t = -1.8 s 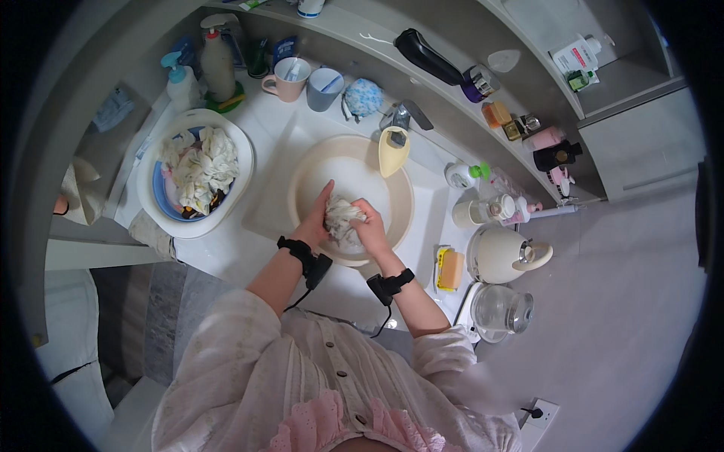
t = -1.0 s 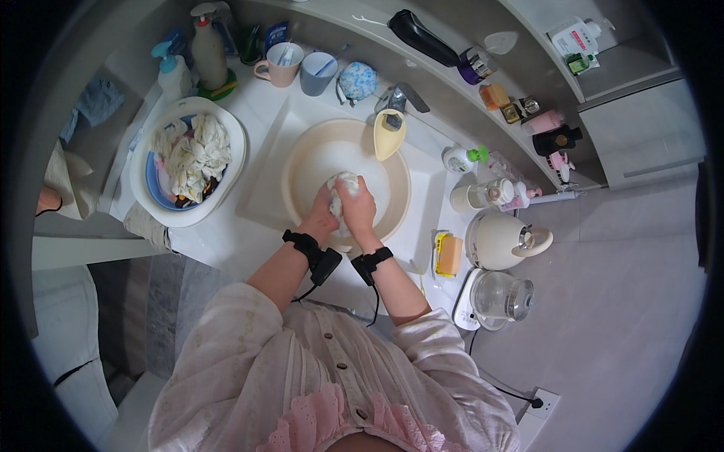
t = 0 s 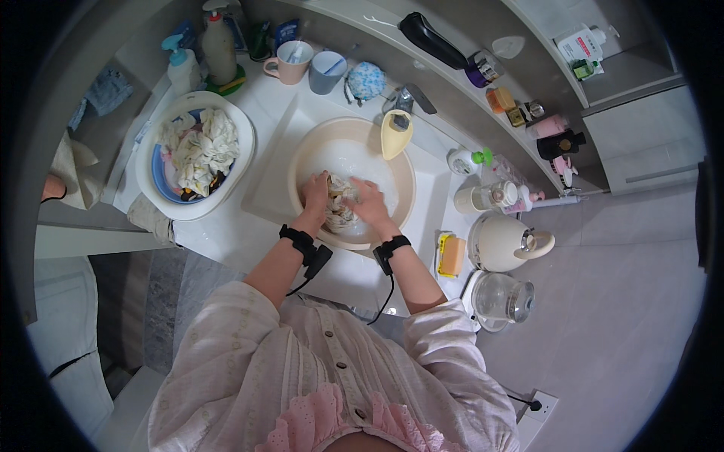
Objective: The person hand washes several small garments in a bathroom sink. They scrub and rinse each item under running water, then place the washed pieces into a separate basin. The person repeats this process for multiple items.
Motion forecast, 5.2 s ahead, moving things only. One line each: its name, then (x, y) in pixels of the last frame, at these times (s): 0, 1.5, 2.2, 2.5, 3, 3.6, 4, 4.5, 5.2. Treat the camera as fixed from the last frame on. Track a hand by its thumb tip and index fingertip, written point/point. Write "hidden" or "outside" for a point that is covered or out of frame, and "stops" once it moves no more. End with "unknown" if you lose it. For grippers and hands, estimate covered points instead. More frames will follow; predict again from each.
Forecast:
white and mustard-yellow small garment: (338, 203) (359, 192) (348, 190) (341, 190) (343, 192) (346, 190) (337, 193) (346, 196) (355, 201)
left hand: (325, 172)/(327, 177) (364, 173)/(361, 171) (344, 174)/(351, 173) (338, 178)/(352, 181) (340, 182)/(354, 188) (334, 179)/(349, 177) (334, 178)/(353, 187) (338, 175)/(364, 187) (362, 179)/(361, 178)
right hand: (346, 203)/(356, 179) (364, 197)/(373, 183) (359, 185)/(368, 182) (349, 192)/(358, 187) (348, 192)/(356, 188) (349, 184)/(366, 180) (343, 196)/(349, 189) (347, 199)/(353, 188) (379, 189)/(365, 183)

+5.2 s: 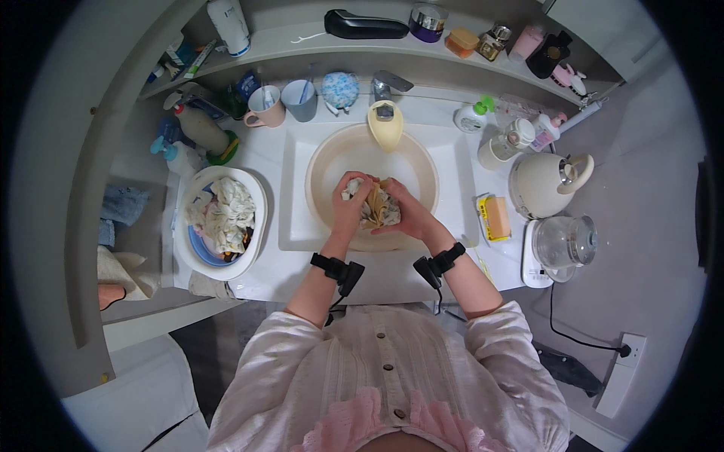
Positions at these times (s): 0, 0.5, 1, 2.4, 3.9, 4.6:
white and mustard-yellow small garment: (374, 203) (387, 190) (376, 195) (378, 184) (291, 185) (226, 232)
left hand: (370, 181)/(369, 181) (389, 174)/(385, 179) (357, 183)/(365, 190) (369, 169)/(383, 166) (247, 182)/(265, 177) (192, 227)/(198, 214)
right hand: (390, 184)/(381, 182) (363, 212)/(384, 175) (376, 212)/(384, 190) (371, 191)/(379, 156) (351, 187)/(353, 170) (218, 201)/(211, 197)

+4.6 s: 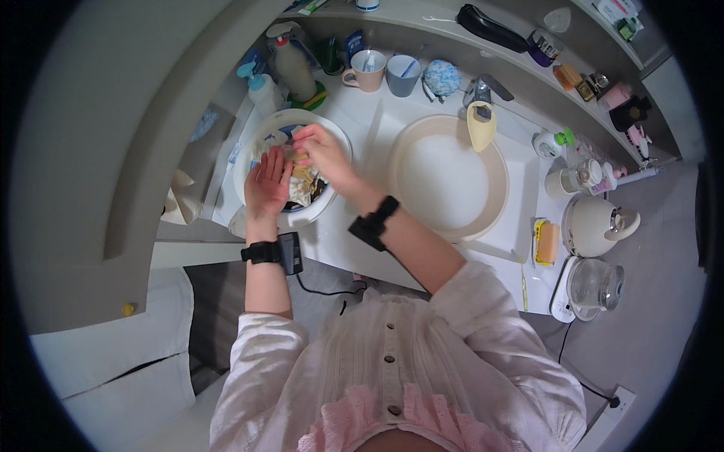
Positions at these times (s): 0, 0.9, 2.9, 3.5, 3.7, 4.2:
left hand: (260, 162)/(269, 151) (279, 156)/(276, 135) outside (563, 432)/(567, 426) (569, 420)/(574, 414) (617, 378)/(619, 372)
right hand: (303, 142)/(295, 137) (288, 168)/(297, 155) outside outside/(555, 449) (561, 440)/(563, 435) (622, 399)/(624, 394)

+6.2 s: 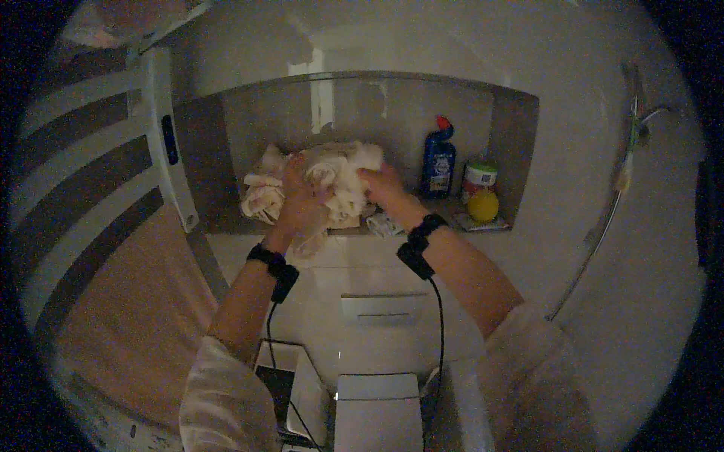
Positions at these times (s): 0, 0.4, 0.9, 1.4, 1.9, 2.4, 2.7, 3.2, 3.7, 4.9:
pale pink garment: (373, 191) (373, 191) (373, 191) (373, 191) (373, 191) (373, 191) (373, 191) (404, 194) (414, 236) (473, 419)
bundle of cream clothes: (322, 186) (308, 182) (312, 182) (294, 181) (267, 180) (310, 181) (340, 182) (320, 177) (296, 161) (396, 176)
small gray-white patterned cloth: (382, 225) (382, 225) (399, 179) (307, 190) (331, 177) (352, 166) (388, 165) (351, 186) (318, 188) hidden
left hand: (327, 185)/(307, 161) (287, 179)/(275, 173) (296, 180)/(287, 170) (319, 210)/(300, 170) (279, 196)/(243, 167) (314, 222)/(298, 180) (337, 227)/(322, 182) (316, 211)/(308, 178) (305, 179)/(301, 154) (467, 406)/(465, 383)
right hand: (354, 174)/(353, 165) (393, 205)/(405, 177) (404, 181)/(412, 172) (300, 179)/(300, 192) (333, 189)/(335, 187) (362, 181)/(368, 160) (387, 179)/(391, 169) (376, 198)/(384, 177) (468, 274)/(472, 256) (504, 430)/(503, 411)

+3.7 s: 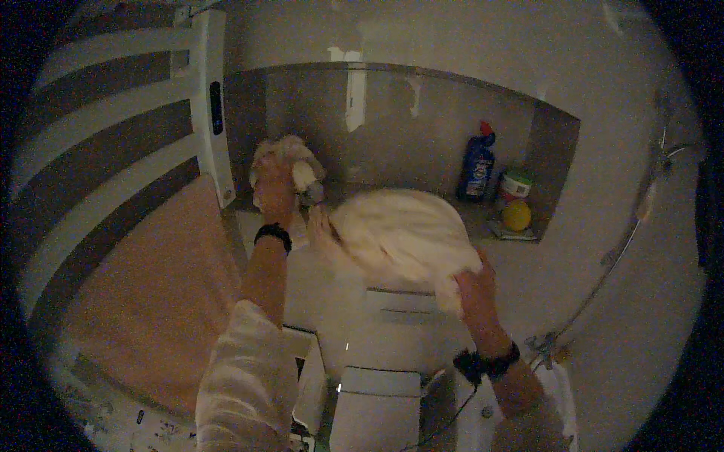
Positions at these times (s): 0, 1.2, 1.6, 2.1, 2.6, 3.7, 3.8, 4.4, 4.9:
pale pink garment: (402, 235) (468, 399) (429, 434) hidden hidden hidden (62, 357) (107, 280) (178, 241)
bundle of cream clothes: (287, 167) (382, 178) (382, 178) (382, 178) hidden hidden hidden hidden hidden
left hand: (297, 184)/(293, 160) (459, 386)/(456, 366) (385, 425)/(390, 408) outside unknown
right hand: (451, 267)/(455, 250) (495, 407)/(493, 389) (425, 437)/(410, 421) outside unknown

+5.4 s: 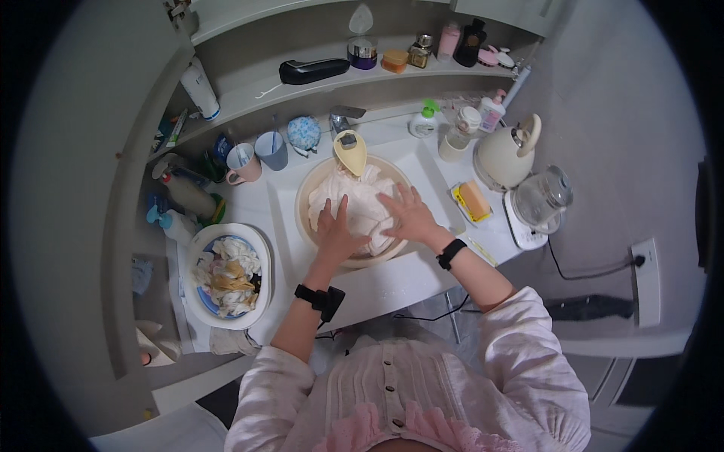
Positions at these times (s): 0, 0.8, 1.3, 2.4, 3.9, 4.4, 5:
pale pink garment: (358, 207) (348, 219) (346, 226) (336, 235) (344, 228) (341, 230) (349, 229)
left hand: (367, 240)/(344, 197) (354, 255)/(350, 219) (350, 256)/(349, 227) (344, 256)/(334, 221) (331, 246)/(325, 226) (342, 262)/(340, 250) (340, 260)/(333, 253)
right hand: (389, 233)/(383, 194) (372, 253)/(359, 227) (371, 251)/(369, 240) (356, 249)/(340, 218) (368, 250)/(365, 249) (373, 260)/(372, 261) (379, 254)/(382, 252)

